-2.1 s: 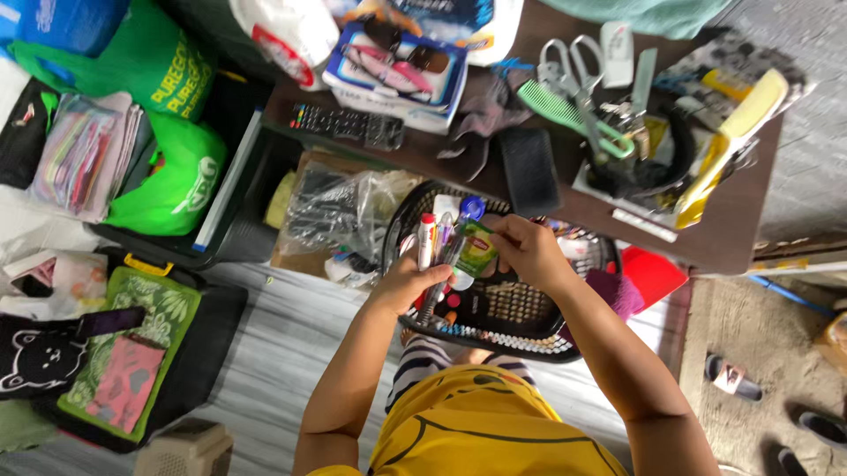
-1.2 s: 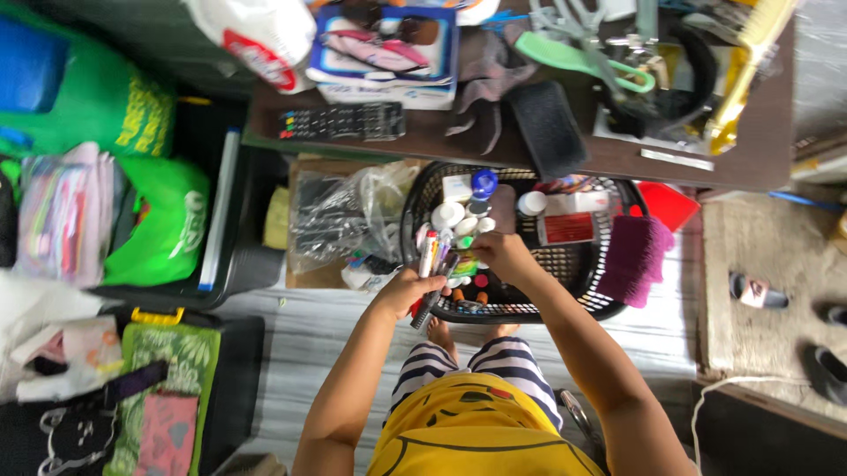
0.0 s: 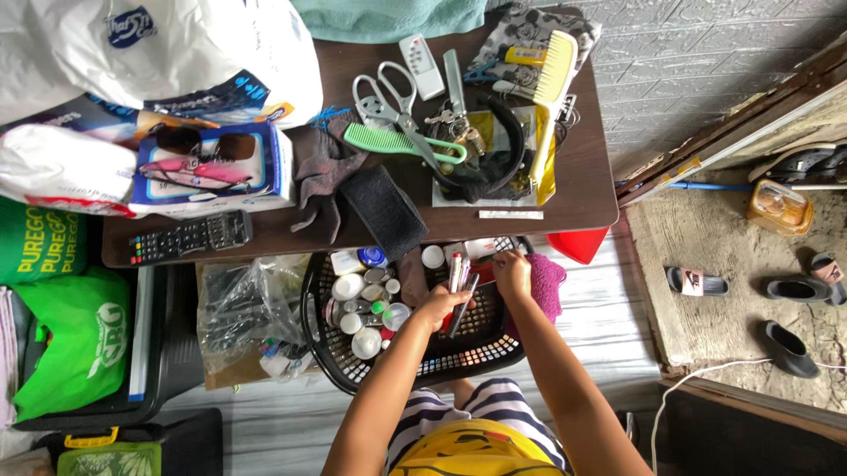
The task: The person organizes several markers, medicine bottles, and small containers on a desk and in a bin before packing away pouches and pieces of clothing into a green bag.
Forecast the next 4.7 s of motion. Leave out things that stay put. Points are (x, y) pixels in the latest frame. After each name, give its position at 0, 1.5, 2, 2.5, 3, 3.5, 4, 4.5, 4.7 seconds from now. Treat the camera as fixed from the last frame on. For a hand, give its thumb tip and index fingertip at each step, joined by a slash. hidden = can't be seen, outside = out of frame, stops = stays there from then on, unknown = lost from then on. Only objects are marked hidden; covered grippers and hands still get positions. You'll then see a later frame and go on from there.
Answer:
bunch of markers and pens: (459, 287) (466, 301) (469, 276) (580, 274) (579, 255) (476, 216) (494, 208) (497, 207) (502, 199)
left hand: (472, 291)/(473, 288) (461, 312)/(460, 285) (470, 290)/(471, 256) (583, 295)/(592, 267) (588, 279)/(591, 244) (501, 212)/(495, 197) (513, 199)/(513, 182) (518, 201)/(518, 182) (522, 192)/(522, 171)
right hand: (494, 258)/(495, 254) (463, 252)/(475, 239) (496, 244)/(498, 240) (655, 284)/(674, 278) (628, 235)/(634, 223) (601, 118)/(600, 97) (564, 137)/(573, 102) (562, 136)/(561, 108) (568, 126)/(567, 108)

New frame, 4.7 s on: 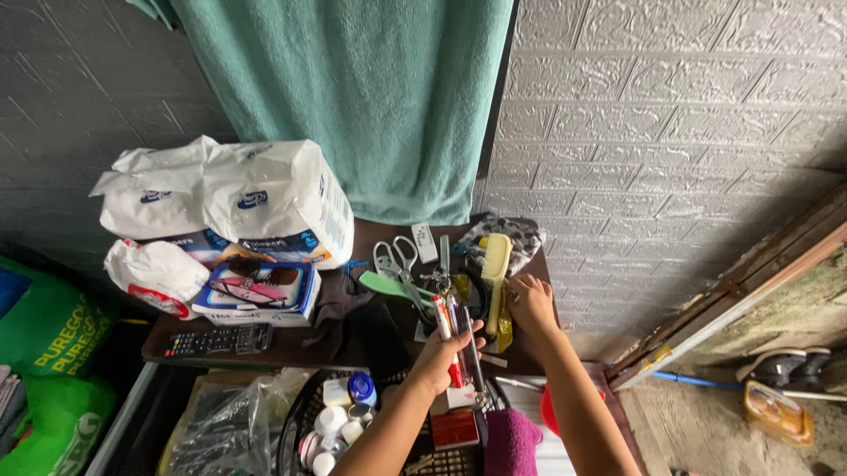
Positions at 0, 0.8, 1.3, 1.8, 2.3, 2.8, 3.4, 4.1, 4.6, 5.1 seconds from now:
bunch of markers and pens: (455, 338) (405, 338) (308, 427) (282, 452) (279, 458) (278, 456) (273, 462) (341, 376) (364, 343) (371, 335)
green comb: (393, 286) (393, 286) (393, 286) (393, 286) (393, 286) (393, 286) (393, 286) (393, 286) (388, 295) (397, 323)
small metal nail clipper: hidden (453, 308) (322, 414) (326, 433) (326, 443) (300, 442) (306, 440) hidden hidden hidden
left hand: (468, 334)/(471, 320) (422, 335)/(425, 316) (319, 423)/(328, 411) (295, 447)/(301, 436) (293, 454)/(303, 442) (295, 454)/(301, 444) (290, 460)/(293, 452) (356, 381)/(363, 370) (374, 338)/(381, 324) (381, 329)/(388, 326)
right hand: (510, 296)/(507, 283) (472, 311)/(472, 303) (321, 425)/(320, 406) (326, 437)/(327, 427) (327, 444)/(327, 436) (304, 446)/(305, 437) (315, 451)/(306, 446) (374, 366)/(374, 359) (421, 319)/(423, 309) (397, 360)/(406, 350)

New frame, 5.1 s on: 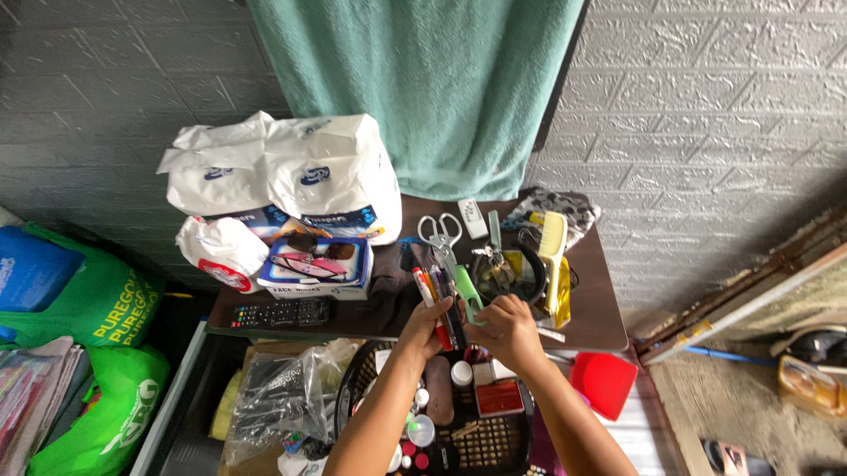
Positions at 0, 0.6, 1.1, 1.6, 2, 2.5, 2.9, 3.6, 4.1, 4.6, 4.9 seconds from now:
bunch of markers and pens: (437, 304) (453, 318) (451, 318) (415, 341) (378, 377) (376, 405) (362, 423) (371, 447) (372, 446) (371, 381) (387, 347)
green comb: (468, 294) (487, 310) (485, 304) (433, 315) (382, 331) (381, 379) (403, 420) (419, 461) (405, 469) outside outside
pale yellow comb: (552, 251) (553, 247) (576, 241) (441, 301) (397, 334) (370, 356) (399, 412) (425, 457) (440, 455) (398, 473) (398, 473)
black fabric pouch: (432, 301) (432, 301) (432, 301) (432, 301) (432, 301) (432, 301) (432, 301) (432, 301) (432, 301) (432, 301) (417, 312)
left hand: (449, 299)/(452, 296) (466, 313)/(473, 306) (463, 317)/(466, 316) (430, 348)/(433, 337) (390, 385)/(398, 374) (391, 408)/(398, 394) (376, 429)/(380, 416) (384, 455)/(387, 446) (385, 456)/(389, 447) (384, 387)/(390, 373) (400, 357)/(404, 351)
right hand: (471, 328)/(481, 319) (549, 292)/(558, 278) (569, 289)/(580, 272) (468, 368)/(468, 338) (419, 399)/(414, 374) (396, 421)/(402, 387) (421, 438)/(421, 424) (415, 467)/(408, 451) (395, 473)/(395, 472) (419, 383)/(417, 375) (426, 332)/(439, 307)

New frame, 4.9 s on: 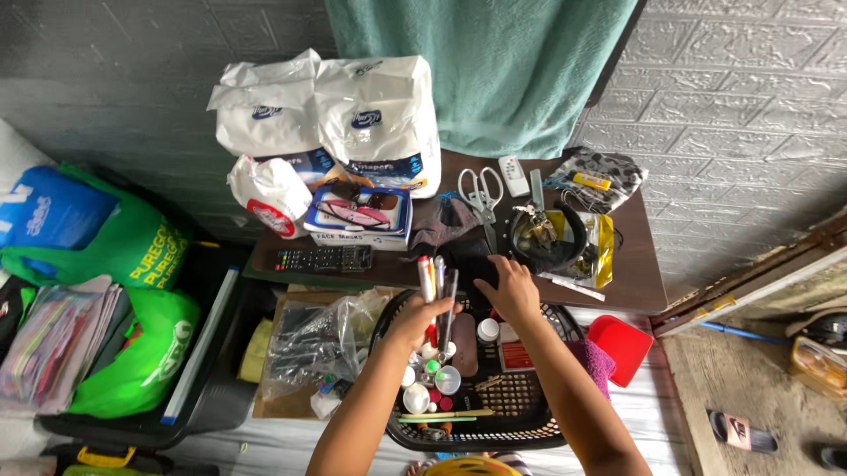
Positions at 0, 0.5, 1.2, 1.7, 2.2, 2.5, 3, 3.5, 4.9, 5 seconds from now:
bunch of markers and pens: (437, 295) (431, 304) (395, 299) (428, 327) (492, 370) (476, 372) (478, 377) (484, 376) (550, 265) (542, 258)
black fabric pouch: (470, 262) (448, 267) (410, 267) (465, 303) (527, 359) (524, 380) (523, 389) (525, 379) (530, 390) (530, 390)
gray work glove: (442, 222) (442, 222) (450, 226) (503, 259) (550, 338) hidden hidden hidden hidden hidden
yellow and clear plastic packet: (570, 247) (570, 247) (570, 247) (570, 247) (570, 247) (570, 247) (570, 247) (570, 247) (589, 224) (595, 219)
left hand: (450, 304)/(453, 299) (445, 314)/(443, 304) (408, 308)/(408, 297) (436, 349)/(445, 330) (496, 391)/(500, 391) (486, 385)/(489, 378) (486, 389)/(489, 383) (494, 387)/(495, 382) (548, 287)/(558, 268) (544, 282)/(552, 258)
right hand: (479, 282)/(492, 258) (462, 283)/(466, 264) (450, 254)/(444, 242) (504, 292)/(498, 278) (533, 370)/(526, 348) (534, 381)/(531, 375) (534, 386)/(530, 388) (535, 374)/(526, 381) (608, 248)/(614, 225) (610, 245)/(619, 220)

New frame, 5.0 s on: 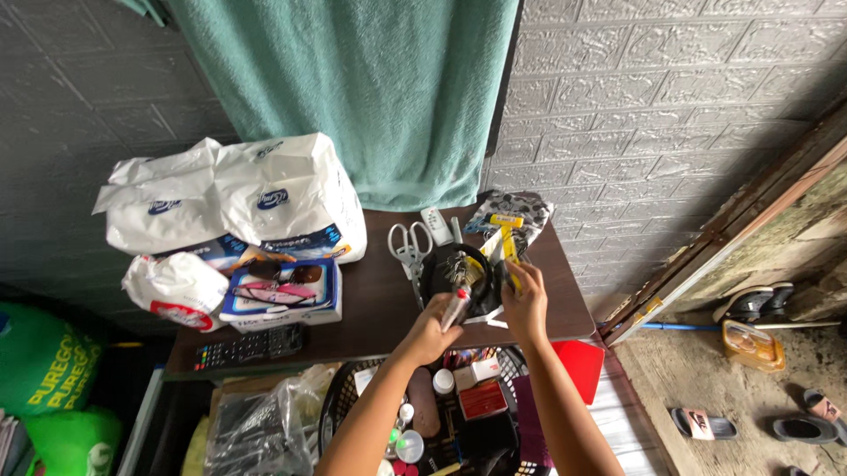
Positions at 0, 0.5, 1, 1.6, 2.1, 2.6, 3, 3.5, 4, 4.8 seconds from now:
bunch of markers and pens: (454, 309) (449, 328) (421, 351) (421, 390) (415, 375) (415, 374) (419, 372) hidden hidden hidden
yellow and clear plastic packet: (492, 264) (496, 265) (473, 342) (473, 370) hidden hidden hidden hidden hidden hidden
black studded headband: (457, 278) (435, 289) (443, 280) stops
left hand: (460, 331)/(463, 308) (447, 348)/(449, 324) (441, 371)/(442, 333) (431, 409)/(433, 375) (419, 393)/(418, 371) (419, 382)/(414, 362) (426, 369)/(423, 361) (431, 345)/(431, 343) (427, 354)/(428, 349) (440, 358)/(438, 356)
right hand: (508, 285)/(509, 262) (526, 291)/(524, 270) (502, 345)/(512, 317) (473, 379)/(468, 364) (457, 348)/(457, 331) (457, 327)/(456, 323) (467, 319)/(465, 314) (469, 322)/(467, 317) (470, 324)/(467, 317) (469, 370)/(468, 366)

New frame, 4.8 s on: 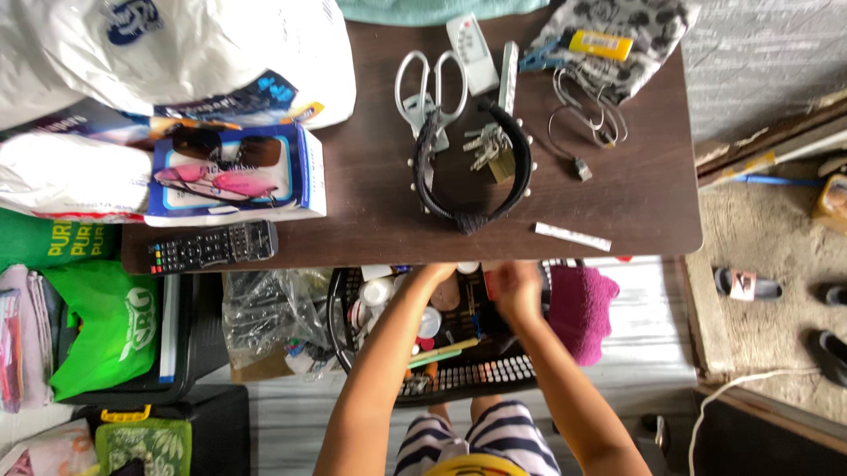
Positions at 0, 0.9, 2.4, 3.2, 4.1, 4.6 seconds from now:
bunch of markers and pens: hidden (432, 281) (424, 305) (439, 298) (287, 298) (47, 204)
white-capped medicine bottle: (467, 266) (467, 266) (466, 266) (469, 285) (419, 330) hidden
white plastic bag with red logo: (74, 177) (74, 177) (74, 177) (74, 177) (74, 177) (65, 157)
left hand: (462, 240)/(460, 235) (435, 287)/(432, 265) (426, 325)/(429, 288) (440, 317)/(438, 286) (318, 312)/(309, 290) (75, 193)/(47, 172)
right hand: (496, 269)/(496, 264) (438, 309)/(457, 289) (462, 275)/(469, 256) (470, 295)/(466, 274) (336, 290)/(328, 277) (87, 198)/(54, 130)

